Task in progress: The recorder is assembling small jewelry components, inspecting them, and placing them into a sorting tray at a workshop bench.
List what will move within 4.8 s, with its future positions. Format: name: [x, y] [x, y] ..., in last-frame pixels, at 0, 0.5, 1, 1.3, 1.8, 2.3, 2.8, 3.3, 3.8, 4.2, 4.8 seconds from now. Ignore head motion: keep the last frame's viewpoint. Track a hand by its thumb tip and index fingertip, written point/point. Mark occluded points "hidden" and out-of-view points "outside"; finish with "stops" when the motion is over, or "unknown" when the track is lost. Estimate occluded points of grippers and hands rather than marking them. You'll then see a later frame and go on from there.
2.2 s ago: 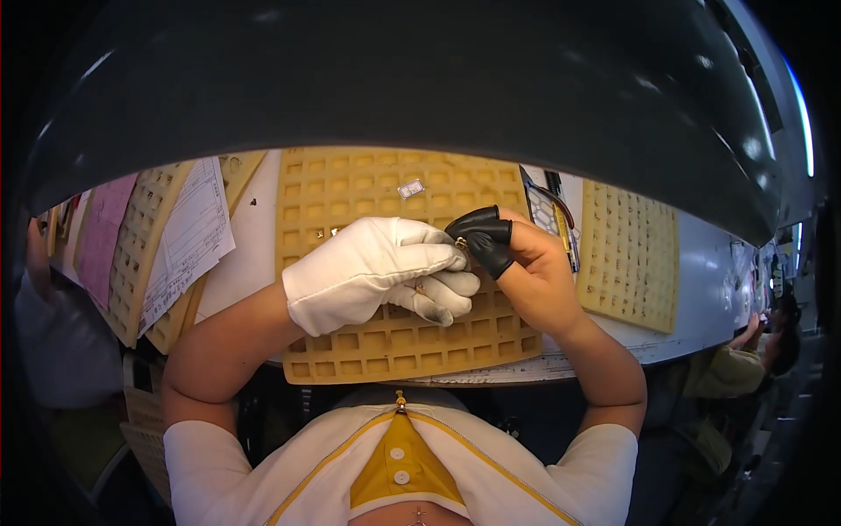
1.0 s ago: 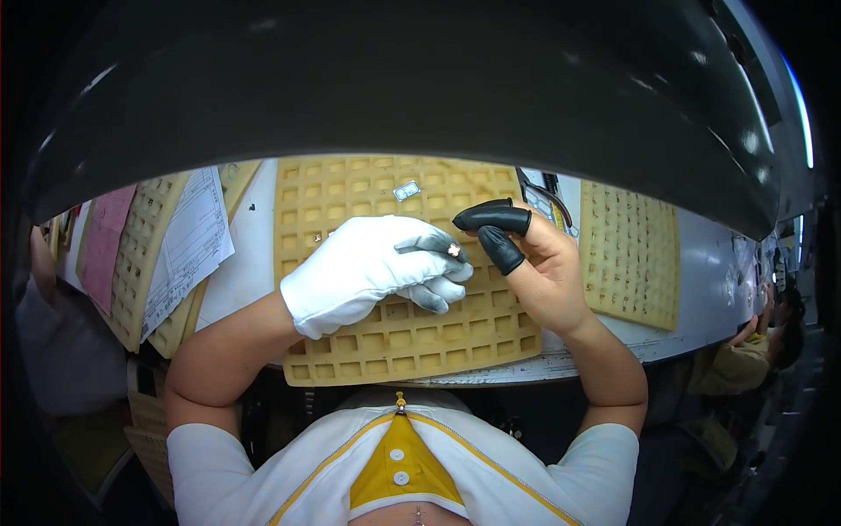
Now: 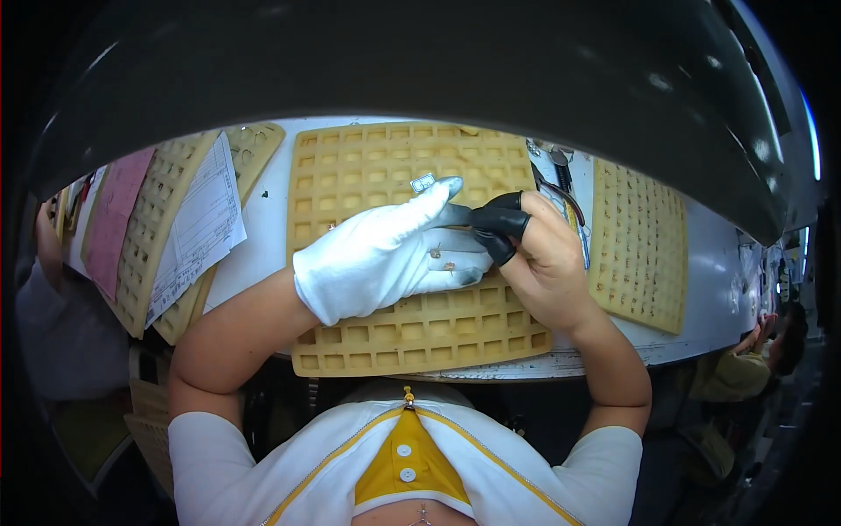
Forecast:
small rose-gold jewelry piece: [435, 251] [451, 246] [467, 240] [469, 242] [473, 248] [466, 240] [464, 249] [463, 248] [464, 246] [469, 242] [471, 239]
small rose-gold jewelry piece: [448, 267] [448, 267] [431, 277] [433, 281] hidden hidden hidden hidden hidden hidden hidden
left hand: [437, 181]/[478, 218] [438, 183]/[477, 210] [463, 241]/[475, 252] [469, 241]/[478, 256] [475, 259]/[480, 271] [458, 243]/[470, 256] [471, 258]/[477, 272] [472, 261]/[473, 268] [461, 252]/[471, 256] [467, 253]/[477, 260] [466, 247]/[477, 260]
right hand: [499, 248]/[495, 236] [494, 261]/[500, 259] [505, 245]/[490, 219] [502, 256]/[476, 233] [500, 261]/[497, 239] [499, 247]/[492, 229] [500, 267]/[506, 257] [499, 270]/[496, 256] [495, 252]/[488, 229] [500, 259]/[484, 235] [486, 249]/[477, 232]

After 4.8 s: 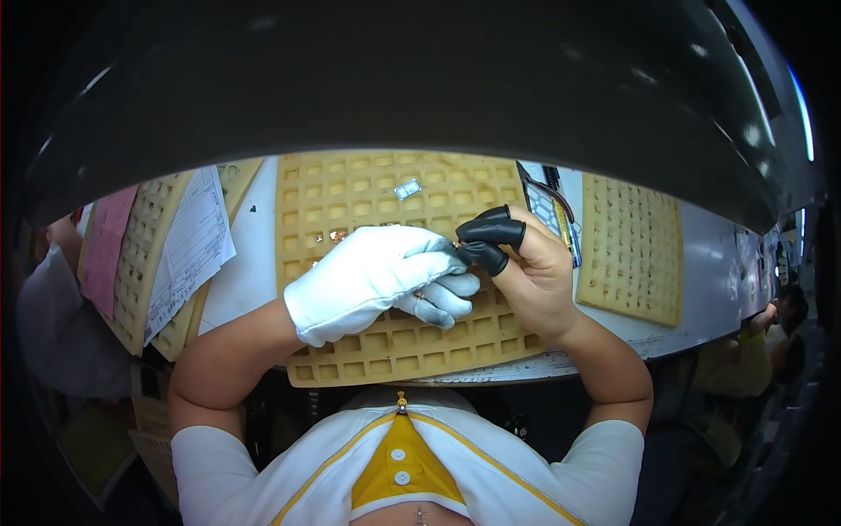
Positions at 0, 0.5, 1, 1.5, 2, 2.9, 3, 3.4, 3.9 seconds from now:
small rose-gold jewelry piece: hidden hidden hidden hidden hidden [411, 273] [413, 267] [425, 254] [441, 255]
left hand: [452, 253]/[465, 265] [446, 251]/[459, 264] [442, 256]/[452, 267] [429, 239]/[440, 246] [429, 228]/[437, 235] [425, 221]/[442, 231] [422, 208]/[446, 225] [393, 157]/[448, 198] [411, 190]/[452, 199]
right hand: [473, 253]/[463, 237] [469, 256]/[459, 243] [482, 242]/[491, 240] [656, 208]/[653, 200] [652, 205]/[657, 203] [661, 222]/[656, 208] [664, 222]/[659, 208] [558, 213]/[561, 203] [480, 273]/[480, 260]

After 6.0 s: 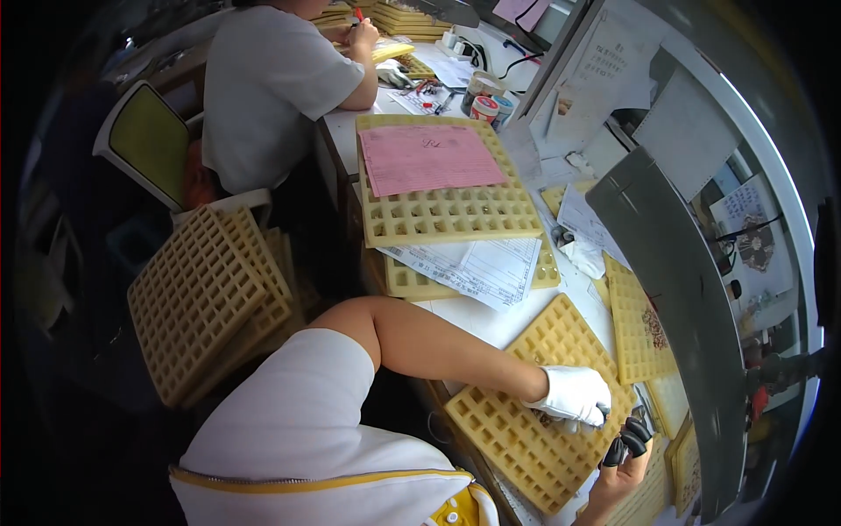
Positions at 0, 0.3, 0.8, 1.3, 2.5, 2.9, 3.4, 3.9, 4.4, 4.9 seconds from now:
small rose-gold jewelry piece: hidden hidden hidden hidden hidden hidden hidden [605, 386] [596, 387] [587, 404]
small rose-gold jewelry piece: hidden hidden hidden hidden hidden hidden hidden hidden [601, 396] [593, 411]
left hand: [600, 420]/[594, 420] [596, 423]/[584, 432] [594, 430]/[577, 438] [597, 430]/[581, 442] [607, 402]/[596, 417] [610, 403]/[603, 413] [609, 402]/[602, 414] [608, 391]/[600, 404] [600, 397]/[591, 408] [594, 412]/[585, 420]
right hand: [612, 442]/[617, 438] [592, 439]/[599, 433] [598, 437]/[600, 432] [596, 436]/[599, 429] outside unknown

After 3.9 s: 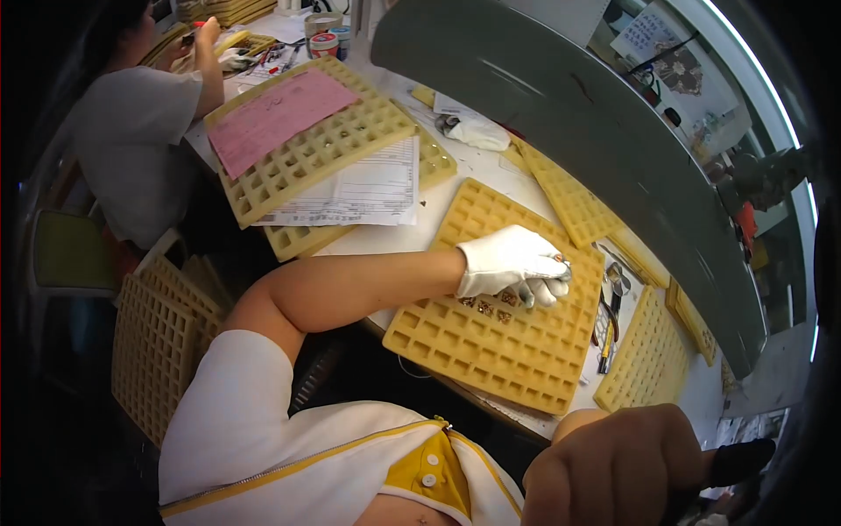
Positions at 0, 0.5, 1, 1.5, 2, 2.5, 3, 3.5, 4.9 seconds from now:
small rose-gold jewelry piece: [559, 258] [548, 263] [546, 284] [550, 296] [544, 296] [545, 300] [543, 299] [540, 308] [540, 309]
small rose-gold jewelry piece: hidden [558, 271] [557, 290] [561, 302] [556, 306] [558, 308] [560, 305] [557, 312] hidden
left hand: [563, 262]/[563, 279] [557, 272]/[555, 286] [557, 291]/[553, 302] [562, 302]/[557, 317] [558, 303]/[552, 320] [562, 312]/[555, 324] [558, 305]/[554, 316] [549, 313]/[548, 313] [555, 317]/[549, 325]
right hand: [744, 473]/[670, 471] [735, 474]/[690, 479] [726, 479]/[693, 468] [584, 314]/[582, 299] [565, 328]/[559, 306] [561, 327]/[569, 311] [576, 321]/[579, 300] [557, 326]/[570, 306] [558, 325]/[564, 313]

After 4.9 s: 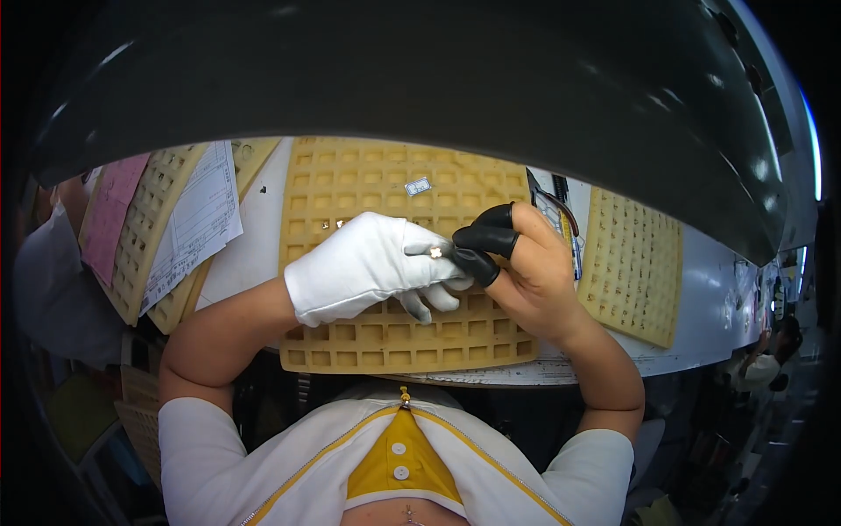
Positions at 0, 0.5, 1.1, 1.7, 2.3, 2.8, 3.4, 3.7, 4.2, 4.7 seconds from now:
small rose-gold jewelry piece: [435, 251] [420, 269] hidden hidden hidden hidden hidden hidden hidden hidden
left hand: [455, 258]/[463, 262] [446, 285]/[447, 301] [431, 279]/[433, 280] unknown
right hand: [473, 259]/[471, 244] [469, 300]/[485, 294] [643, 219]/[650, 215] [667, 235]/[670, 231] [668, 244]/[668, 239] [671, 247]/[668, 236] [634, 215]/[633, 205] [447, 258]/[449, 252] [430, 237]/[429, 230] [427, 235]/[414, 227]

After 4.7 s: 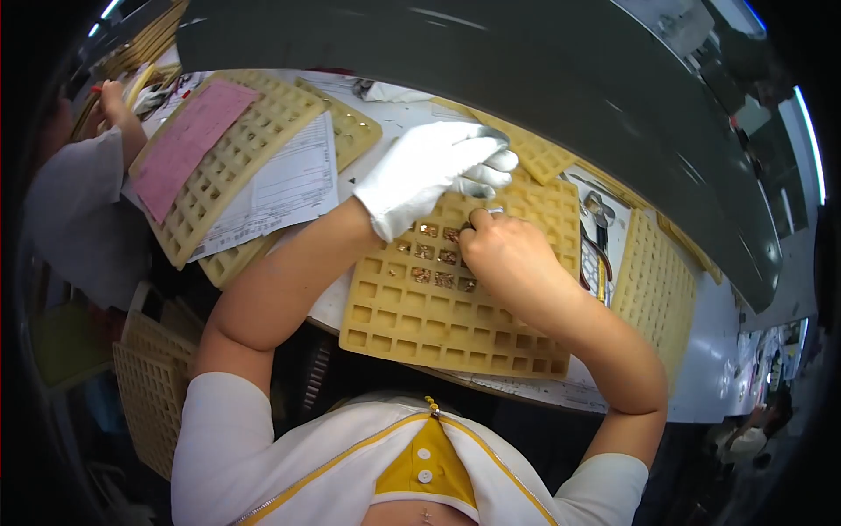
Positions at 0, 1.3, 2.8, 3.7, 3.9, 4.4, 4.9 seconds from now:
small rose-gold jewelry piece: hidden [516, 265] [528, 277] stops
left hand: [494, 145]/[505, 150] [516, 220]/[532, 263] [529, 285]/[525, 292] [525, 289]/[520, 296] [520, 291]/[517, 296] [525, 287]/[527, 288] [516, 287]/[520, 281]
right hand: [494, 260]/[485, 252] [561, 278]/[556, 257] [548, 303]/[549, 280] [540, 307]/[544, 284] [539, 305]/[542, 278] [545, 300]/[546, 273] [531, 299]/[545, 275]

